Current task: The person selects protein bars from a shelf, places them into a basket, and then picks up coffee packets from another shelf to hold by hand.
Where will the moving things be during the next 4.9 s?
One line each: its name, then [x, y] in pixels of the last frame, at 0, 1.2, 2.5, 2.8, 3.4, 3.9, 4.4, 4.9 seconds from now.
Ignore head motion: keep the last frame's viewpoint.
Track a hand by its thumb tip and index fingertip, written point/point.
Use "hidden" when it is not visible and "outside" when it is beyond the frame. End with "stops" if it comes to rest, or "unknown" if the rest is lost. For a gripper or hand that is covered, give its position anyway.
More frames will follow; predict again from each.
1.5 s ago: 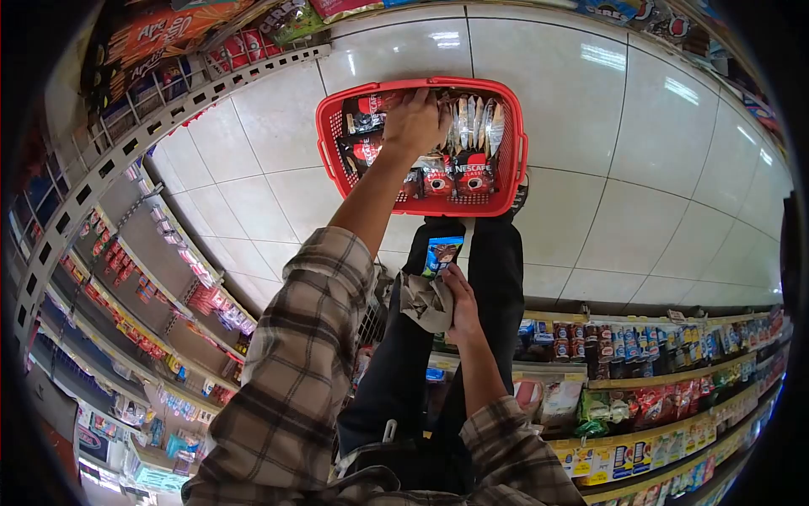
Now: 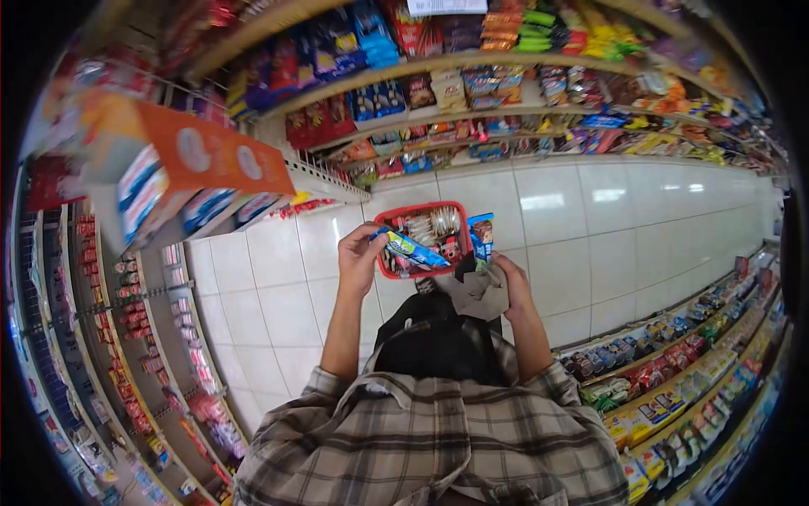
grey wiping cloth: [478, 288] [494, 170] [511, 68] [508, 188] [541, 122] [506, 178] [507, 167] [510, 158]
blue protein bar: [480, 237] [464, 158] [515, 233] [519, 238] [488, 173] [464, 146] [472, 160] [504, 229]
blue protein bar: [412, 249] hidden [493, 175] [476, 129] [503, 240] [480, 243] [486, 245] [494, 246]
left hand: [383, 239]/[385, 230] [440, 168]/[463, 155] [500, 163]/[481, 140] [469, 156]/[471, 139] [490, 152]/[474, 139] [464, 157]/[449, 145] [473, 157]/[454, 137] [449, 142]/[472, 140]
right hand: [495, 255]/[485, 257] [477, 203]/[491, 172] [502, 70]/[512, 55] [507, 186]/[513, 155] [535, 117]/[543, 104] [499, 173]/[499, 146] [501, 165]/[507, 132] [516, 136]/[518, 120]

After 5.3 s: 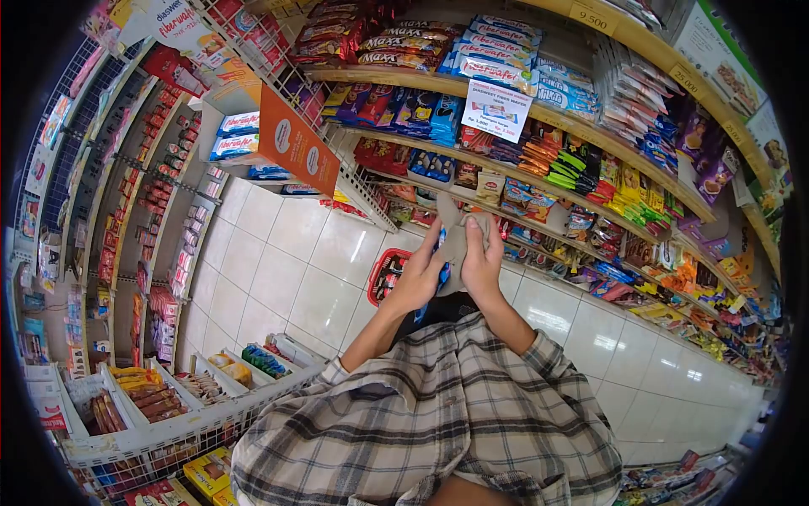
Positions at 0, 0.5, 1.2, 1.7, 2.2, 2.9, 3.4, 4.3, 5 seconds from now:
grey wiping cloth: [456, 243] [482, 201] [425, 262] [450, 220] [472, 291] [420, 288] [403, 310] [471, 301] [459, 282]
blue protein bar: [442, 259] [441, 259] [425, 217] [442, 251] [387, 306] [386, 220] [385, 105] outside outside
blue protein bar: [422, 307] [421, 306] [427, 301] [431, 305] [403, 251] [341, 271] [421, 247] [498, 250] [485, 218]
left hand: [446, 251]/[437, 219] [434, 267]/[444, 229] [415, 226]/[419, 209] [433, 234]/[438, 221] [405, 238]/[426, 247] [380, 215]/[392, 208] [365, 103]/[398, 94] outside [406, 79]/[406, 65]
right hand: [472, 220]/[466, 219] [488, 189]/[489, 189] [430, 265]/[438, 246] [451, 222]/[461, 210] [444, 256]/[449, 221] [403, 255]/[418, 222] [396, 286]/[409, 267] [475, 279]/[479, 269] [455, 257]/[470, 243]

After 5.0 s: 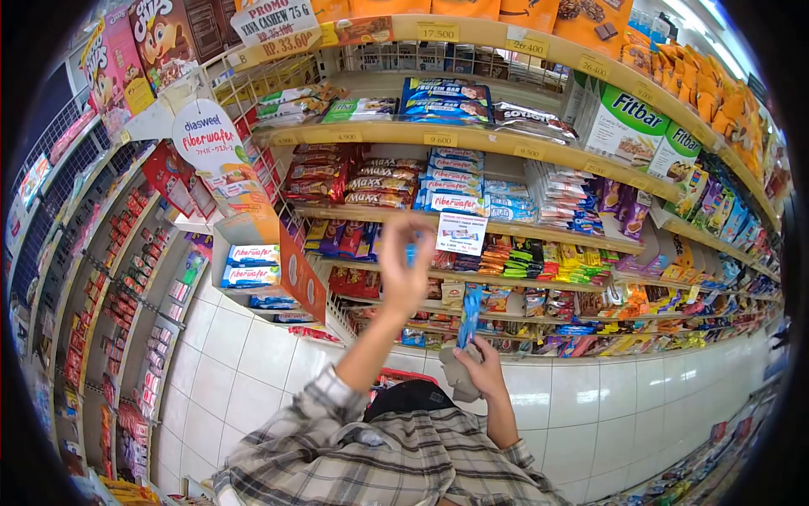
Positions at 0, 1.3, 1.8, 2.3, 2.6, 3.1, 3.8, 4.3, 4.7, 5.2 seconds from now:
grey wiping cloth: [460, 371] [404, 322] [407, 335] [393, 335] [394, 390] [384, 344] [393, 322] [393, 362] [385, 330] [417, 381]
blue protein bar: [469, 318] [402, 369] [404, 376] [401, 371] [378, 334] [374, 320] [401, 362] [369, 334] [397, 368] [368, 314]
left hand: [427, 231]/[423, 219] [384, 353]/[390, 329] [384, 356]/[399, 334] [359, 336]/[385, 317] [347, 323]/[367, 305] [339, 324]/[374, 311] [380, 337]/[397, 332] [351, 315]/[374, 315] [352, 319]/[391, 309] [372, 299]/[381, 300]
right hand: [454, 352]/[460, 340] [404, 278]/[415, 280] [403, 323]/[412, 315] [393, 329]/[404, 318] [393, 367]/[394, 355] [388, 354]/[393, 335] [392, 315]/[403, 299] [394, 363]/[398, 347] [390, 330]/[398, 312] [412, 372]/[417, 357]

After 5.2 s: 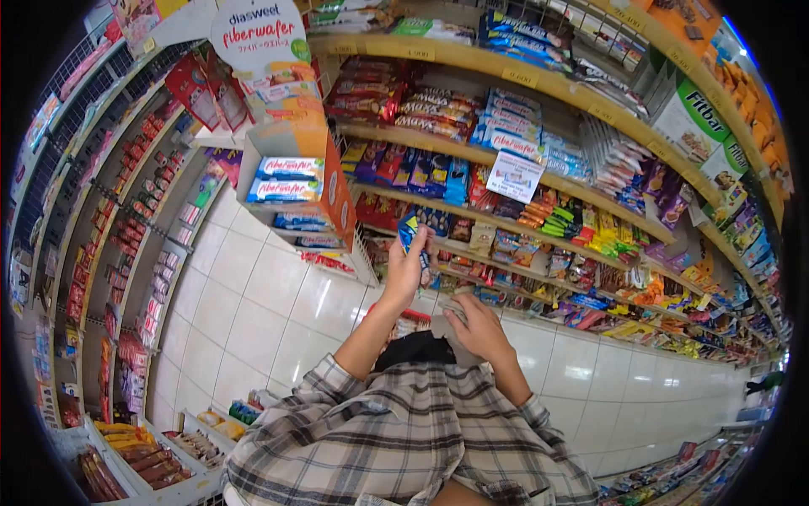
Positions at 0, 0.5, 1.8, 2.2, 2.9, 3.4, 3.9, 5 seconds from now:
grey wiping cloth: [453, 325] [483, 337] [521, 322] [496, 354] [415, 396] [407, 415] [413, 403] [463, 301]
blue protein bar: [413, 245] [447, 10] [527, 24] [548, 22] hidden hidden hidden hidden
blue and white Fiberwafer pack: hidden hidden hidden hidden hidden hidden [392, 357] [442, 341]
left hand: [422, 229]/[430, 232] [437, 1]/[427, 6] [515, 10]/[484, 4] [520, 11]/[501, 0] [379, 344]/[377, 344] [382, 355]/[373, 350] [387, 369]/[386, 360] [443, 351]/[447, 328]
right hand: [449, 315]/[455, 299] [480, 314]/[484, 306] [513, 303]/[515, 299] [505, 328]/[507, 327] [434, 402]/[426, 391] [421, 416]/[410, 413] [430, 403]/[420, 396] [464, 301]/[488, 292]

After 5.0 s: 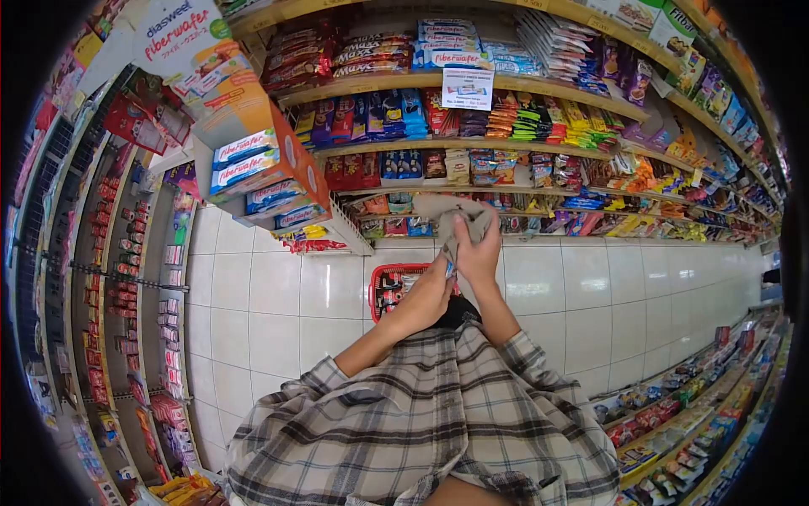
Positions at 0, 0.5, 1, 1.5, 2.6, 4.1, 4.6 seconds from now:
grey wiping cloth: [455, 219] [478, 181] [511, 176] [476, 190] [492, 170] [480, 193] [507, 218]
blue and white Fiberwafer pack: [449, 267] [473, 224] [468, 191] [464, 174] [473, 171] [424, 165] [439, 88]
left hand: [453, 276]/[449, 251] [475, 237]/[470, 211] [465, 213]/[463, 202] [468, 187]/[459, 191] [473, 189]/[468, 190] [405, 152]/[423, 152] [438, 83]/[425, 78]
right hand: [457, 218]/[478, 203] [477, 178]/[481, 169] [520, 157]/[503, 159] [480, 194]/[477, 172] [497, 158]/[495, 149] [482, 176]/[479, 167] [512, 201]/[507, 195]

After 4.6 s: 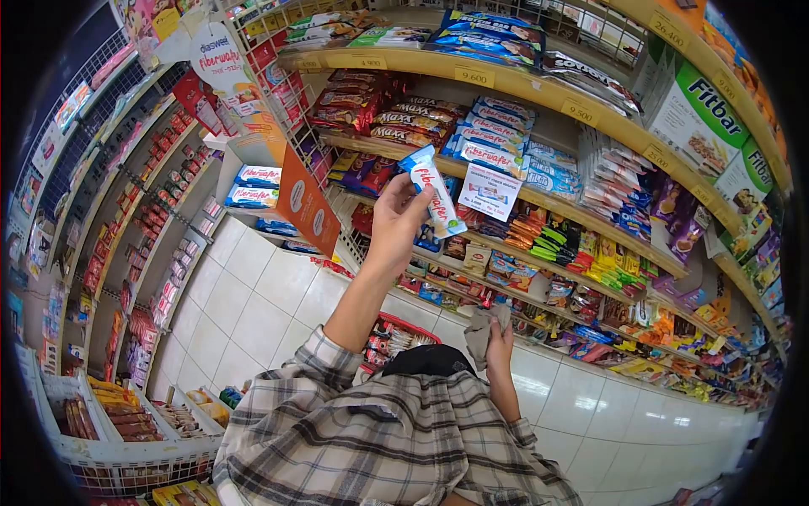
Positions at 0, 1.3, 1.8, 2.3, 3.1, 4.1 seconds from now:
grey wiping cloth: [484, 331] [488, 373] [409, 398] [406, 437] [381, 414] [311, 376]
blue and white Fiberwafer pack: [434, 192] [492, 136] [475, 130] hidden hidden hidden
left hand: [430, 189]/[426, 176] [461, 119]/[456, 108] [510, 181]/[519, 163] [437, 249]/[435, 230] [397, 356]/[412, 334] [366, 333]/[363, 334]
right hand: [495, 318]/[497, 309] [501, 361]/[496, 356] [423, 393]/[421, 387] [418, 435]/[411, 428] [388, 413]/[376, 409] [318, 379]/[315, 371]

